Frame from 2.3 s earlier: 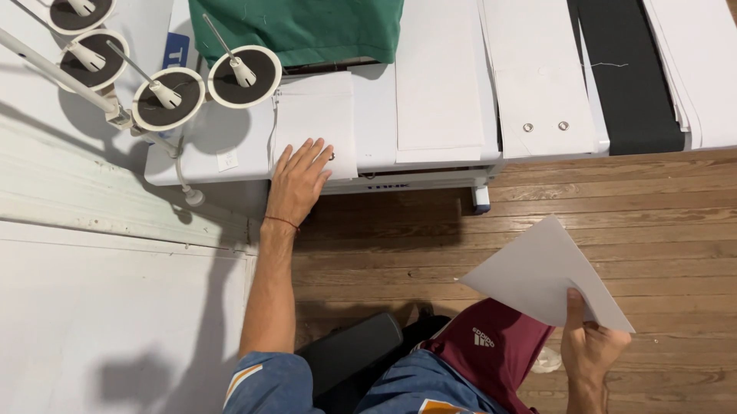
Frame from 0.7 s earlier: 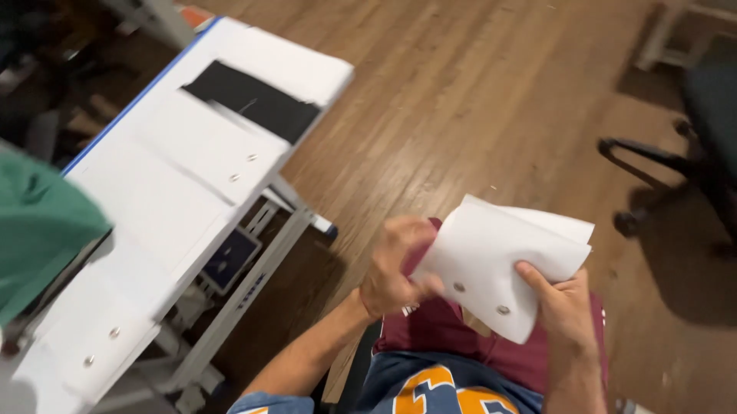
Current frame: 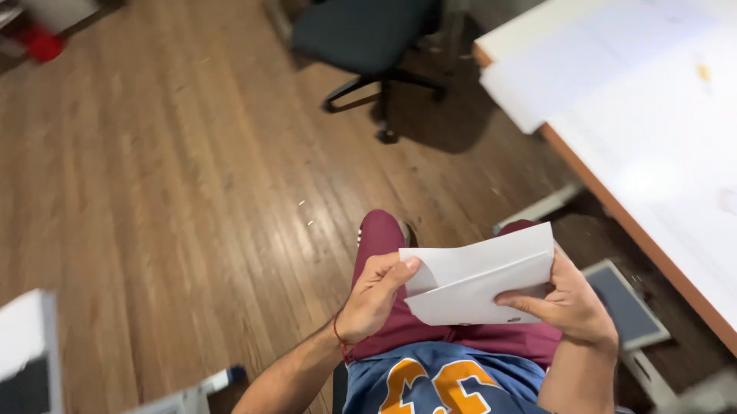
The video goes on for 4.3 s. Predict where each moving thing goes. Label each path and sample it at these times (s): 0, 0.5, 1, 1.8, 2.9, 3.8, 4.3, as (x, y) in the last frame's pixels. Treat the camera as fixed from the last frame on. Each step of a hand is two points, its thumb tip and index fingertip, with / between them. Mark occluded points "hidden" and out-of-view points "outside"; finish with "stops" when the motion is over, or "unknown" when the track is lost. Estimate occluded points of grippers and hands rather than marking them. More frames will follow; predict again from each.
long white fabric strip: (472, 260) (635, 203) (720, 161) outside (735, 122) stops
white fabric square with two eyelets: (481, 294) (583, 284) (688, 218) (721, 164) (680, 168) stops
left hand: (413, 260)/(441, 258) (651, 112)/(676, 125) (735, 98)/(729, 99) (718, 114)/(736, 100) (684, 174)/(725, 143) (686, 178)/(718, 142) (686, 174)/(702, 140)
right hand: (500, 304)/(510, 241) (614, 284)/(635, 262) (718, 212)/outside outside (661, 228)/(695, 224) (670, 221)/(700, 220) (680, 225)/(687, 215)

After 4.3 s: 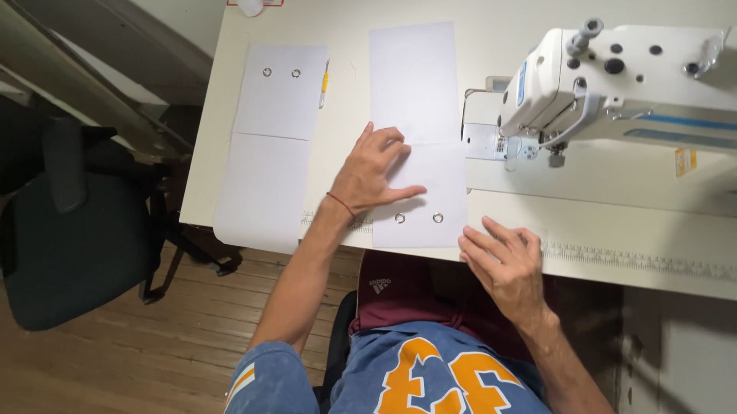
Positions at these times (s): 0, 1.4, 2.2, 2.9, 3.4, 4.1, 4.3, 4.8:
long white fabric strip: (417, 129) (437, 145) (448, 137) (459, 125) stops
white fabric square with two eyelets: (419, 195) (435, 211) (445, 209) (449, 195) stops
left hand: (427, 194)/(411, 153) (409, 170)/(411, 153) (478, 168)/(477, 119) (488, 154)/(492, 111) (491, 152)/(494, 109) stops
right hand: (461, 252)/(457, 241) (484, 265)/(477, 258) (501, 258)/(491, 254) (497, 247)/(488, 241) (499, 246)/(491, 239) (497, 245)/(490, 236) (497, 249)/(504, 234) (499, 245)/(498, 241)

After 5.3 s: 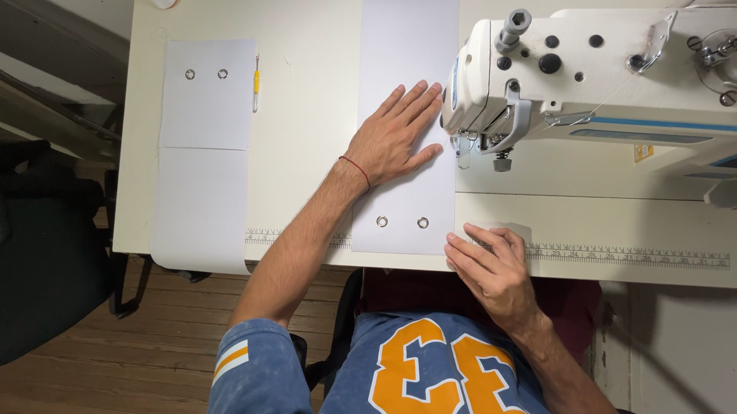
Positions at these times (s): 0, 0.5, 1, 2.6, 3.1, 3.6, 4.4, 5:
left hand: (444, 147)/(444, 98) (443, 148)/(444, 97) (443, 147)/(445, 98) (457, 235)/(447, 154) (457, 239)/(449, 154) stops
right hand: (449, 257)/(442, 250) (449, 258)/(442, 249) (450, 258)/(442, 248) (481, 256)/(483, 242) unknown

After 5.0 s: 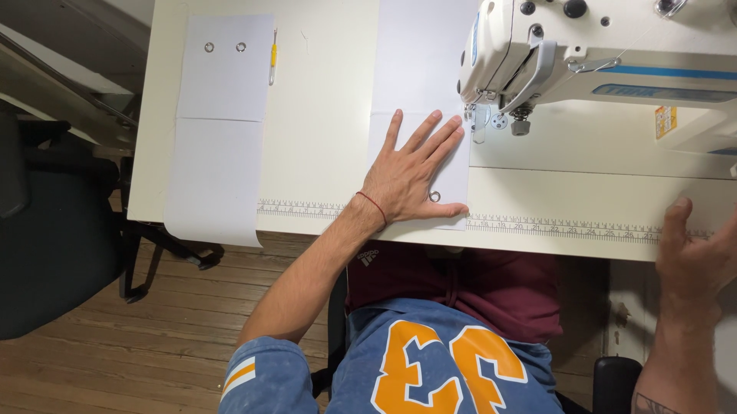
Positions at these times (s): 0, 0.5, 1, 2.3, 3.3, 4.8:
long white fabric strip: (419, 101) (419, 101) (421, 105) (422, 98) (423, 77) (425, 47)
white fabric square with two eyelets: (418, 169) (417, 168) (419, 169) (419, 163) (421, 145) (424, 114)
left hand: (467, 214)/(462, 128) (459, 208)/(462, 129) (458, 210)/(461, 132) (451, 208)/(460, 124) (457, 191)/(462, 102) (459, 164)/(470, 83)
right hand: (688, 202)/(734, 190) (686, 206)/outside (687, 206)/outside (686, 204)/outside (597, 220)/(615, 205) (477, 200)/(472, 168)

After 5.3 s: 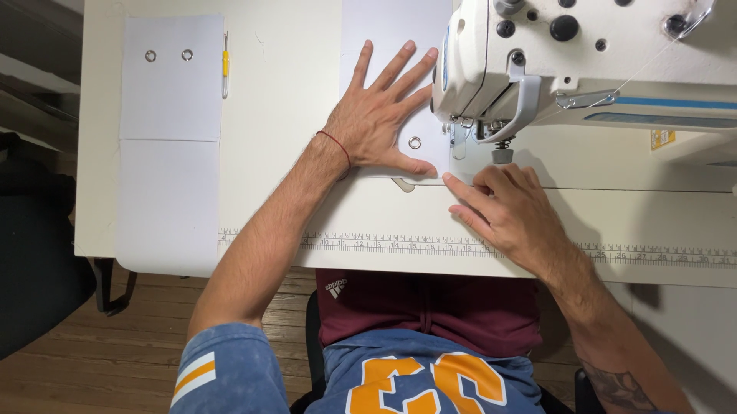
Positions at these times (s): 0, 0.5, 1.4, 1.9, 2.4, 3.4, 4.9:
long white fabric strip: (393, 44) (393, 28) (396, 17) (391, 12) (392, 3) (393, 2) outside
white fabric square with two eyelets: (395, 118) (395, 105) (394, 92) (391, 84) (392, 75) (393, 73) (380, 81)
left hand: (435, 176)/(444, 82) (434, 164)/(451, 61) (436, 148)/(439, 89) (435, 136)/(451, 63) (435, 128)/(448, 53) (436, 124)/(446, 52) (421, 115)/(428, 74)
right hand: (457, 208)/(448, 176) (457, 201)/(448, 165) (610, 200)/(625, 182) (662, 221)/outside (665, 221)/outside (667, 222)/outside (654, 242)/(723, 228)

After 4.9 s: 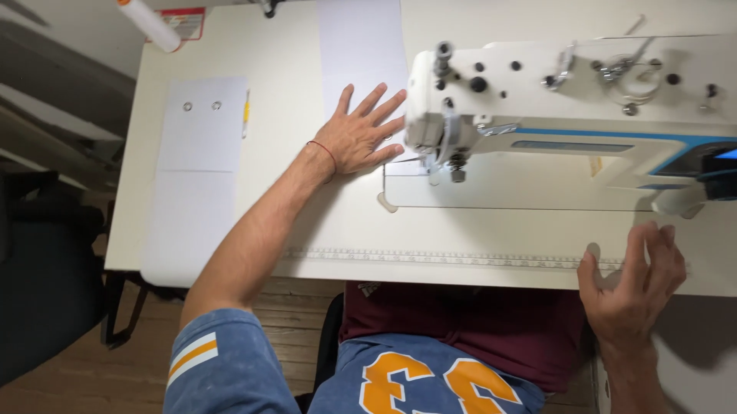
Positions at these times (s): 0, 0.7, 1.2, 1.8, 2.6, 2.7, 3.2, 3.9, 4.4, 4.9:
long white fabric strip: (364, 63) (315, 82) (327, 81) (314, 75) (318, 70) (317, 69) (323, 68) (322, 102) (294, 261) (470, 375)
white fabric square with two eyelets: (368, 124) (328, 144) (338, 139) (325, 127) (327, 118) (325, 117) (330, 115) (323, 161) hidden hidden
yellow seam ripper: (245, 114) (245, 114) (236, 121) (385, 189) (378, 166) (380, 164) (379, 158) (518, 195) (572, 192) (572, 192)
left hand: (401, 150)/(407, 119) (348, 179)/(358, 128) (374, 185)/(377, 148) (376, 168)/(377, 151) (369, 144)/(365, 151) (368, 143)/(363, 152) (376, 152)/(370, 157) (349, 171)/(357, 177) (224, 290)/(208, 280) (340, 400)/(306, 412)
right hand: (592, 248)/(635, 230) (254, 132)/(257, 118) (248, 137)/(262, 133) (388, 200)/(411, 223) (391, 171)/(394, 212) (392, 171)/(395, 210) (391, 167)/(394, 202) (525, 212)/(530, 226) (569, 213)/(590, 214) (434, 387)/(432, 362)

